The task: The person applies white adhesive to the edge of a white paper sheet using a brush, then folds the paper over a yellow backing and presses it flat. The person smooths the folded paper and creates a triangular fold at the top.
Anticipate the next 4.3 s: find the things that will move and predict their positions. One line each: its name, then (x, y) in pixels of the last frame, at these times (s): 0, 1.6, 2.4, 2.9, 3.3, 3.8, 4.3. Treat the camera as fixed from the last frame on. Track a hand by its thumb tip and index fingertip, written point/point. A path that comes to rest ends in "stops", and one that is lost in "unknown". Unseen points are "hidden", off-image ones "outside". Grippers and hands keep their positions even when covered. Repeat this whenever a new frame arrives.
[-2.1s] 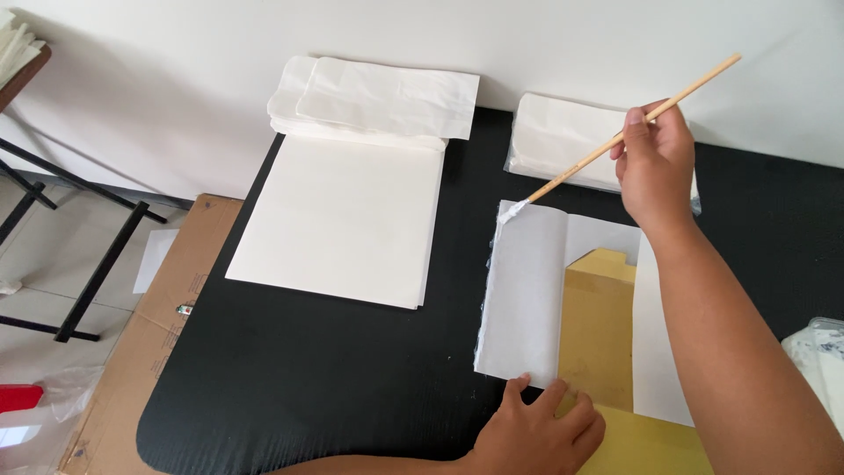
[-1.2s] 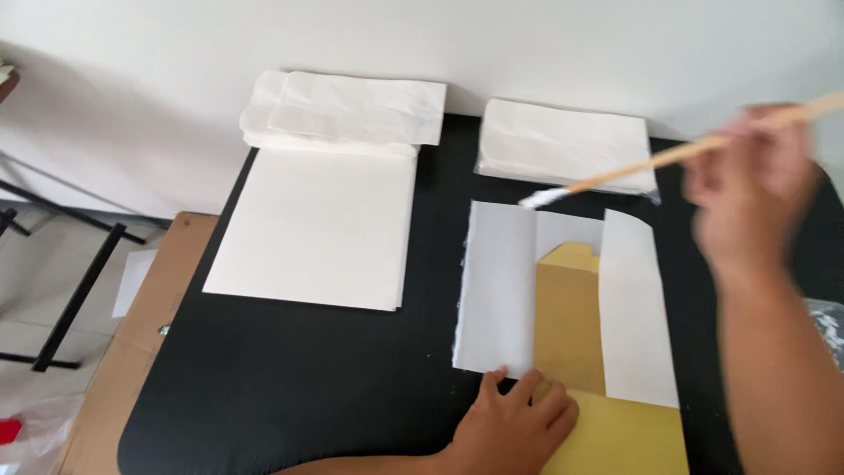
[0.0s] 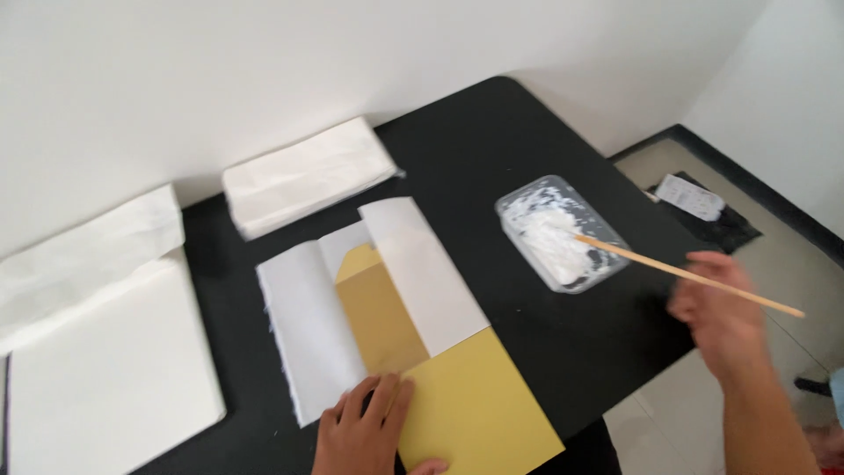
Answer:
wooden-handled glue brush: (679, 272) (602, 253) stops
white paper sheet: (369, 301) (369, 301) (369, 301) (369, 301) (377, 289) (378, 285) (382, 285)
left hand: (450, 462)/(405, 381) (449, 462)/(403, 385) (418, 448)/(370, 446) (405, 421)/(358, 401) (386, 405)/(364, 408) (386, 386)/(383, 411) (390, 361)/(361, 328)
right hand: (700, 284)/(696, 260) (600, 298)/(590, 299) (429, 375)/(411, 342) (426, 377)/(411, 345) (428, 376)/(413, 347) (432, 378)/(417, 351) (432, 378)/(418, 337)

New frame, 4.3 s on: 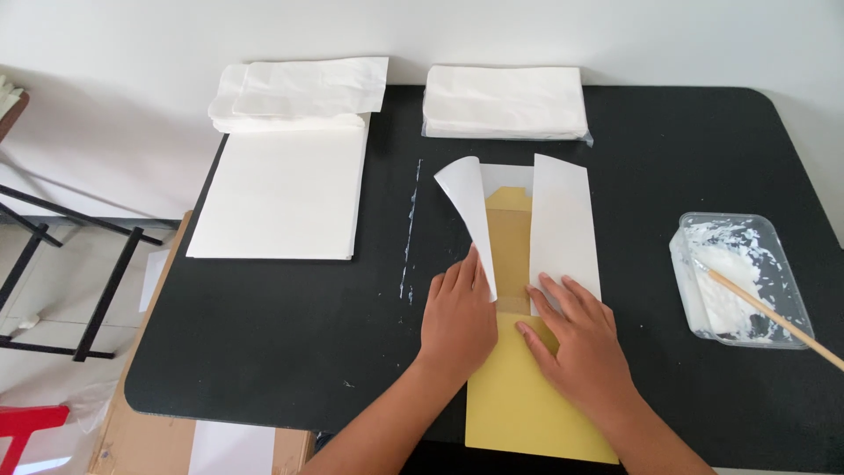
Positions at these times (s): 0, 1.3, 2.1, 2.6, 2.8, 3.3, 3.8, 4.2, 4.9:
white paper sheet: (512, 232) (529, 231) stops
left hand: (496, 294)/(488, 253) (503, 290)/(526, 250) (531, 322)/(537, 265) (527, 321)/(541, 272) (529, 321)/(546, 275) (525, 310)/(538, 253) (526, 254)/(535, 218) (548, 207)/(549, 165) (529, 321)/(540, 276)
right hand: (523, 330)/(529, 291) (522, 335)/(543, 283) (521, 337)/(558, 270) (517, 342)/(558, 270) (516, 344)/(557, 270) (513, 349)/(538, 289) (514, 347)/(528, 301) (514, 345)/(530, 297) (515, 345)/(541, 279)

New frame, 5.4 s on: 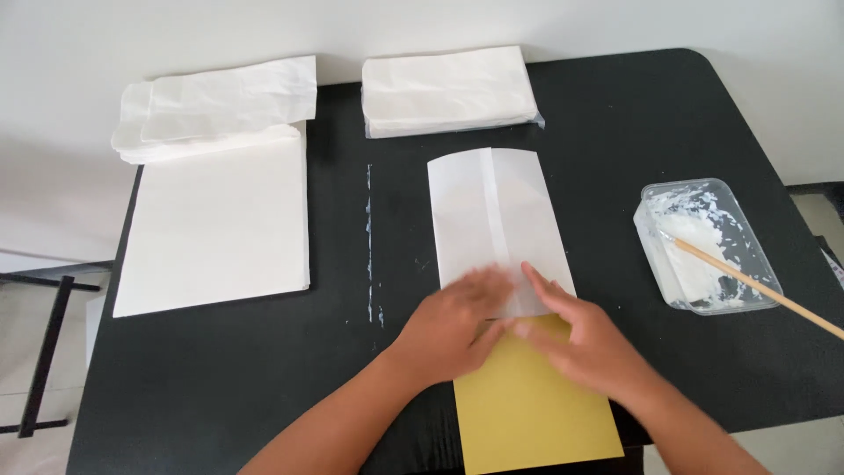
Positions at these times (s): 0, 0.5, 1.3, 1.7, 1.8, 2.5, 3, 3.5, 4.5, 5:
left hand: (510, 327)/(519, 287) (510, 334)/(514, 289) (492, 307)/(496, 253) (506, 287)/(512, 225) (512, 270)/(504, 198) (486, 169)/(477, 101) (511, 255)/(513, 187) (509, 257)/(503, 183) (495, 204)/(504, 138) (499, 191)/(507, 145)
right hand: (517, 327)/(524, 261) (494, 206)/(488, 177) (523, 341)/(515, 296) (525, 352)/(512, 307) (526, 355)/(511, 308) (527, 354)/(511, 308) (526, 354)/(512, 308) (527, 367)/(521, 323) (525, 362)/(518, 310) (528, 357)/(524, 299)

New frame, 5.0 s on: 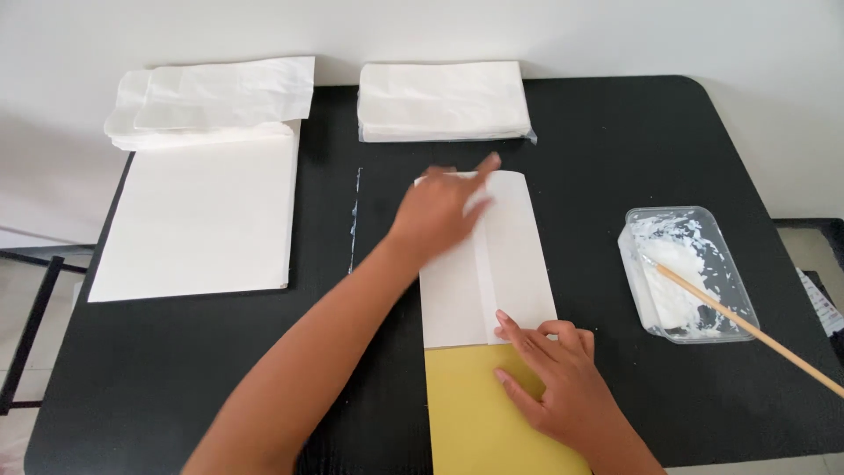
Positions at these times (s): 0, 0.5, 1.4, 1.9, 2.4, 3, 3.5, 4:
white paper sheet: (484, 256) (480, 252) (471, 256) (472, 254) (472, 252) (470, 254) (484, 256) (460, 247)
left hand: (486, 204)/(495, 159) (493, 373)/(489, 289) (489, 380)/(478, 319) (490, 380)/(478, 318) (488, 375)/(499, 326) (469, 326)/(458, 297) (486, 350)/(493, 300) (469, 362)/(477, 300)
right hand: (500, 373)/(500, 314) (500, 369)/(497, 320) (498, 380)/(525, 302) (498, 378)/(522, 291) (510, 287)/(510, 261) (487, 218)/(485, 201) (487, 219)/(482, 195) (473, 273)/(470, 217)

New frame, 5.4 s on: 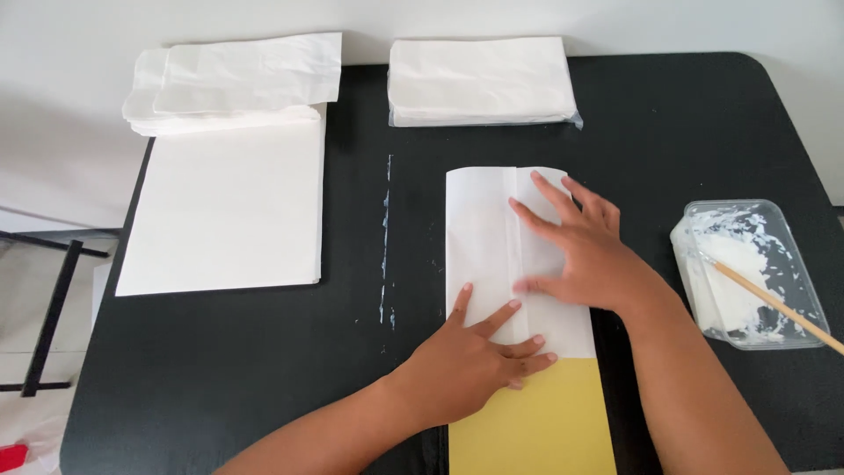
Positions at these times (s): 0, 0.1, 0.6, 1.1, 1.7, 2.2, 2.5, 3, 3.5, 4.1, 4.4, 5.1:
white paper sheet: (517, 259) (517, 260) (516, 256) (512, 257) (518, 272) (521, 283) (520, 281) (515, 277) (512, 270) (512, 269) (511, 265) (493, 247)
yellow cardboard backing: (530, 417) (532, 418) (532, 424) (561, 419) (539, 427) (538, 435) (540, 435) (510, 432) (510, 408) stops
left hand: (504, 378)/(551, 360) (504, 377)/(552, 360) (520, 398)/(563, 394) (548, 431)/(577, 382) (533, 413)/(568, 349) (526, 419)/(574, 355) (534, 407)/(564, 335) (500, 314)/(506, 263) (527, 273)/(535, 219) (517, 218)/(521, 176) (500, 228)/(499, 191) (490, 273)/(482, 255)
right hand: (516, 283)/(509, 203) (519, 274)/(516, 199) (512, 302)/(502, 211) (511, 304)/(503, 210) (517, 213)/(532, 160) (520, 222)/(509, 217) (542, 220)/(536, 178) (531, 409)/(528, 332) (518, 400)/(515, 330) (523, 394)/(519, 325) (518, 396)/(517, 325) (545, 259)/(538, 213)

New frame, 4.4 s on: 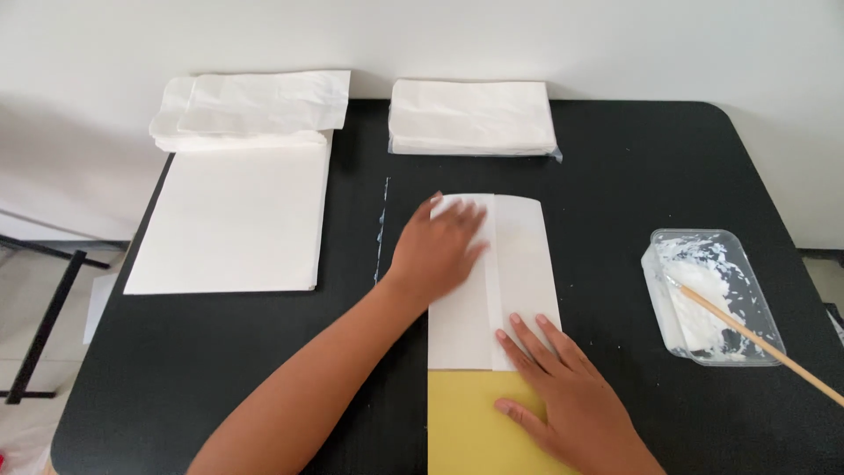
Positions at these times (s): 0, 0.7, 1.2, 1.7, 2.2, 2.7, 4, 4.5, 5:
white paper sheet: (493, 278) (476, 260) (479, 266) (478, 265) (479, 269) (479, 277) (475, 292) stops
left hand: (485, 246)/(485, 212) (473, 284)/(467, 268) (445, 252)/(436, 220) (448, 249)/(439, 209) (444, 235)/(446, 203) (451, 242)/(458, 209) (463, 284)/(469, 243) (473, 296)/(481, 251) (478, 297)/(487, 259)
right hand: (496, 402)/(497, 333) (523, 273)/(518, 232) (508, 242)/(511, 220) (507, 245)/(513, 212) (501, 238)/(509, 217) (497, 243)/(504, 215) (499, 272)/(493, 255) (494, 290)/(484, 245) (487, 293)/(485, 248)

